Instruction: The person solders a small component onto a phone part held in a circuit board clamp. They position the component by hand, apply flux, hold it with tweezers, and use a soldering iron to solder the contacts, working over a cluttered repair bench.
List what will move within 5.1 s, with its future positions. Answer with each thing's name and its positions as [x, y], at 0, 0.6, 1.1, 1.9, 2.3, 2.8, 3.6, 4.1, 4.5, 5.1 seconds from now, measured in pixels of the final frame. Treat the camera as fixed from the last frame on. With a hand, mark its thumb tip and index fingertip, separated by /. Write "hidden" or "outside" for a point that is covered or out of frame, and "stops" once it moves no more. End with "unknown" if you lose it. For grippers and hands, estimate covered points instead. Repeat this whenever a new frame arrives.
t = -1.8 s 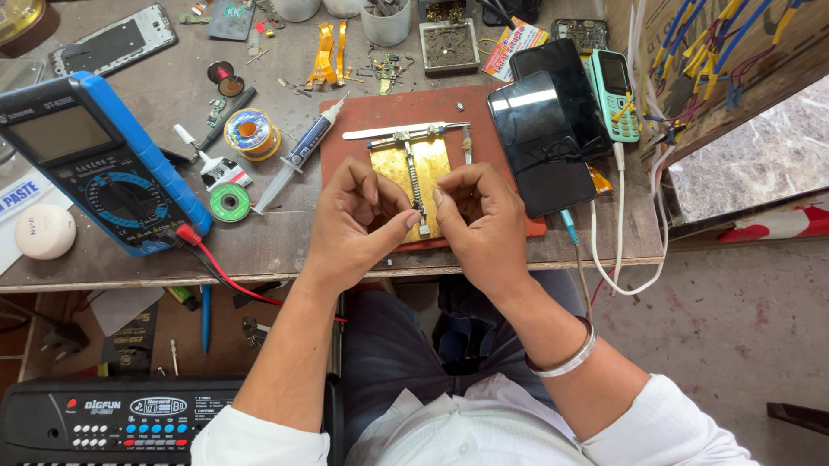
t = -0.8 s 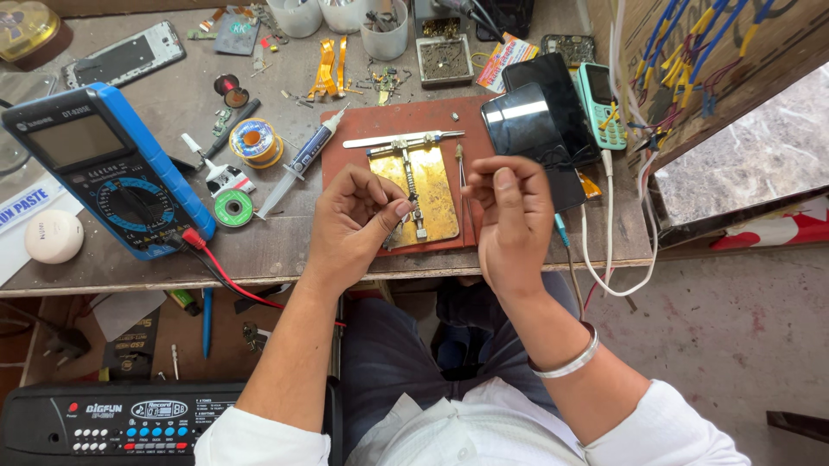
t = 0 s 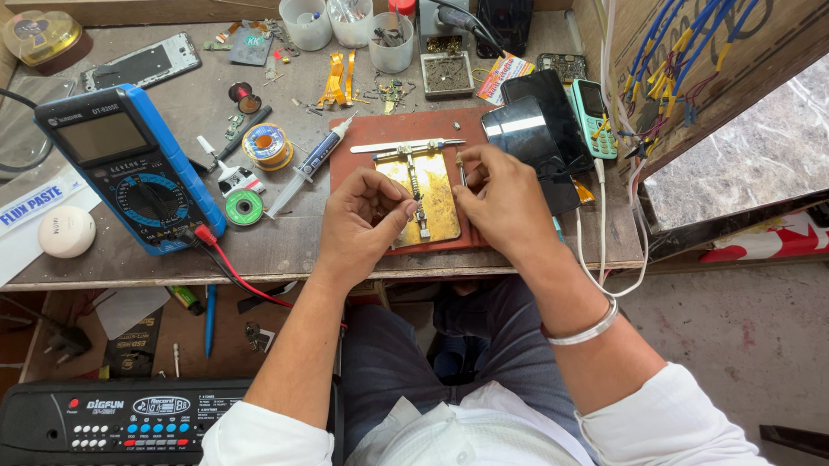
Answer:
metal tweezers with a blade tied to the end: [462, 179] [478, 214] [499, 206] [479, 218] stops
left hand: [411, 207]/[394, 198] [408, 206]/[390, 196] [401, 209]/[376, 199] [404, 210]/[388, 196] [404, 210]/[388, 197] [403, 210]/[387, 193] [400, 210]/[379, 194] stops
right hand: [457, 188]/[466, 160] [480, 198]/[468, 184] [468, 187]/[451, 207] [438, 214]/[437, 201] stops

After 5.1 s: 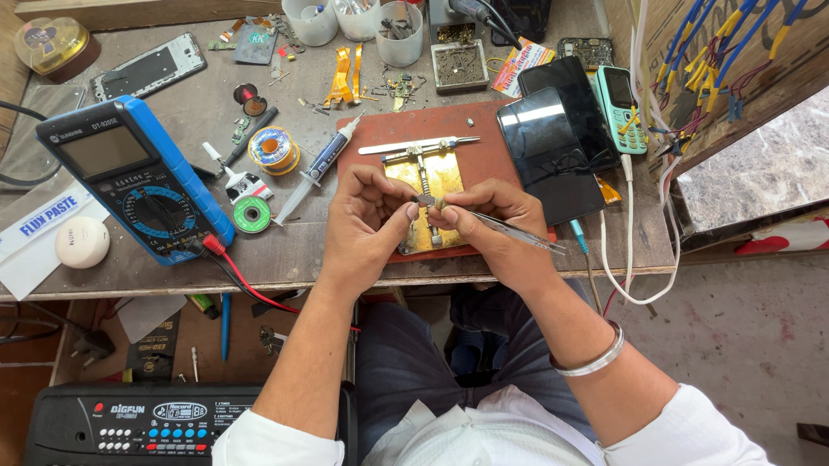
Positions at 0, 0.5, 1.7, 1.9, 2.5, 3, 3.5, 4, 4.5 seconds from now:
right hand: [452, 213]/[449, 202] [449, 211]/[448, 202] [448, 218]/[447, 207] [452, 214]/[453, 204] [449, 214]/[447, 203] [448, 214]/[445, 203] [447, 213]/[444, 204] [450, 209]/[448, 201] [462, 198]/[454, 184]

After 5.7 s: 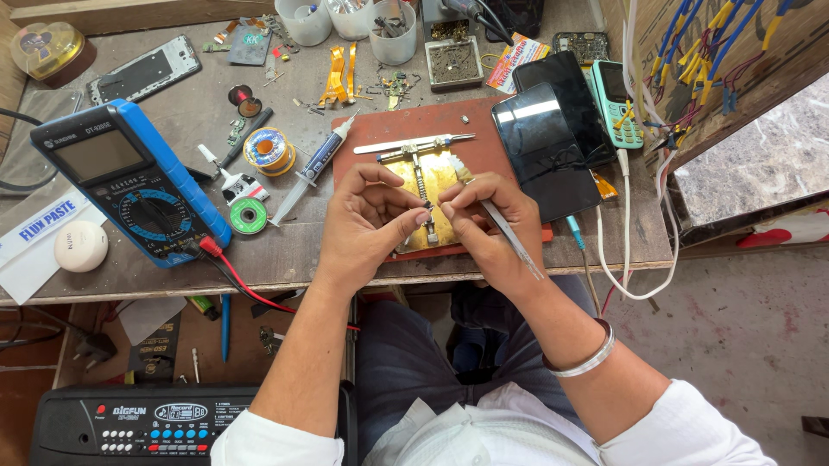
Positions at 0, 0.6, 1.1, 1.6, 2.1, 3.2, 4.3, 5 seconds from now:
thin black flex cable strip: [429, 210] [436, 198] [410, 194] [404, 190] [406, 192] [416, 214] [422, 218] [414, 215]
metal tweezers with a blade tied to the end: [495, 216] [515, 205] [493, 221] [492, 220] [490, 222] [491, 221] [500, 204] [498, 203]
left hand: [427, 212]/[401, 179] [395, 186]/[391, 167] [429, 202]/[425, 195] [430, 198]/[429, 199] [433, 199]/[429, 203] [432, 219]/[432, 213] [437, 222]/[433, 217] [431, 217]/[429, 215]
right hand: [449, 210]/[457, 208] [462, 194]/[479, 186] [438, 209]/[457, 211] [441, 206]/[456, 206] [439, 211]/[456, 212] [442, 219]/[456, 212] [452, 211]/[465, 202] [445, 214]/[467, 204]

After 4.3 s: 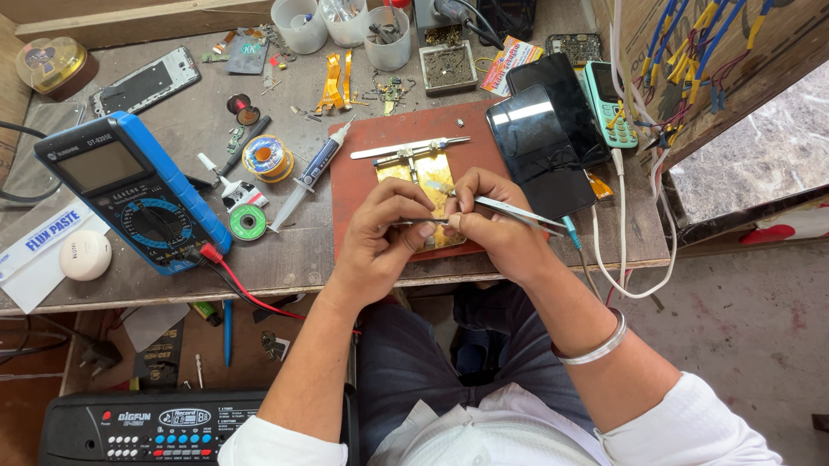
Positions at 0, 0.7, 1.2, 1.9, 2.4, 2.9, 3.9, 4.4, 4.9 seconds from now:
thin black flex cable strip: [420, 221] [412, 219] [413, 222] [419, 230] [414, 222] [406, 217] [388, 205] [381, 197] [393, 199]
metal tweezers with a blade tied to the end: [497, 206] [495, 204] [493, 209] [493, 211] [500, 200] [497, 212] [502, 207] [495, 182] [479, 197]
left hand: [435, 225]/[431, 219] [429, 220]/[427, 218] [430, 232]/[425, 229] [435, 238]/[429, 233] [424, 224]/[420, 221] [421, 216]/[420, 216] [411, 200]/[405, 209] [413, 185]/[402, 198] [423, 185]/[401, 192]
right hand: [450, 214]/[462, 204] [443, 216]/[464, 206] [441, 227]/[462, 214] [448, 231]/[463, 216] [457, 214]/[474, 201] [439, 224]/[460, 205] [450, 208]/[470, 202] [455, 185]/[477, 176] [435, 188]/[453, 185]

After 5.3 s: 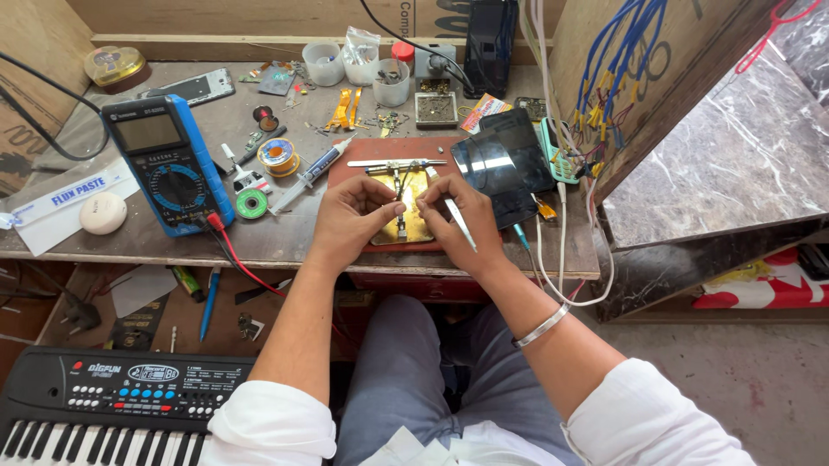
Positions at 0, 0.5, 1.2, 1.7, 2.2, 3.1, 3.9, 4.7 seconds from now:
thin black flex cable strip: [400, 210] [421, 203] [429, 214] [426, 210] [419, 204] [408, 204] stops
metal tweezers with a blade tied to the end: [453, 211] [466, 220] [478, 233] [478, 229] [475, 227] stops
left hand: [418, 194]/[407, 182] [420, 218]/[415, 213] [421, 231]/[416, 223] [414, 228]/[405, 221] [412, 221]/[396, 214] [405, 212]/[388, 204] [407, 214]/[392, 205] [409, 220]/[381, 209]
right hand: [412, 195]/[424, 194] [427, 209]/[442, 209] [438, 228]/[455, 227] [436, 224]/[453, 224] [432, 227]/[449, 222] [421, 233]/[443, 228] [427, 227]/[447, 226] [429, 223]/[448, 226]

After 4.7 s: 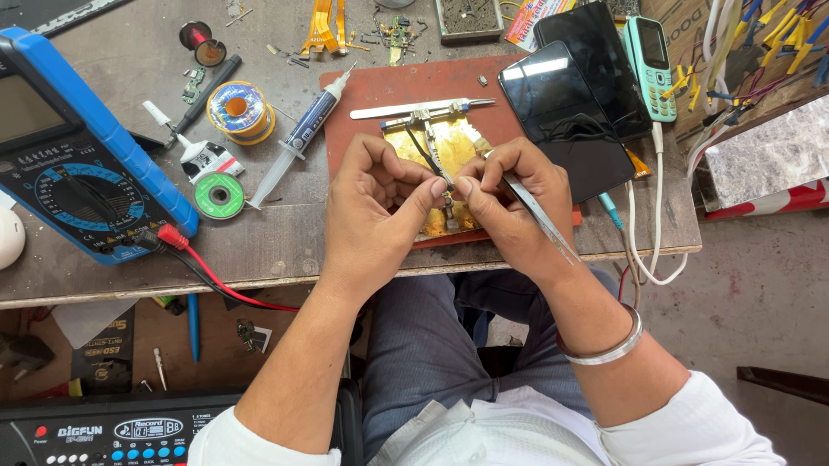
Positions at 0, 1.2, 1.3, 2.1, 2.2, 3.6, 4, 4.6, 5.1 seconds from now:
thin black flex cable strip: [426, 157] [424, 159] [424, 159] [427, 161] [426, 160] [456, 178] [441, 169] stops
metal tweezers with a blade tied to the end: [522, 193] [518, 194] [516, 195] [506, 208] [509, 206] [533, 186] [535, 187] [518, 196] [520, 197]
left hand: [438, 183]/[399, 171] [439, 182]/[392, 173] [438, 183]/[392, 174] [437, 185]/[391, 172] [438, 184]/[392, 172] [442, 189]/[432, 166] [434, 181]/[413, 160] [430, 176]/[397, 153] [431, 175]/[395, 151]
right hand: [463, 183]/[489, 186] [457, 185]/[486, 185] [455, 186]/[484, 186] [457, 194]/[479, 190] [457, 192]/[480, 189] [476, 168]/[506, 167] [476, 171]/[506, 166] [458, 184]/[486, 188] [460, 182]/[488, 186]

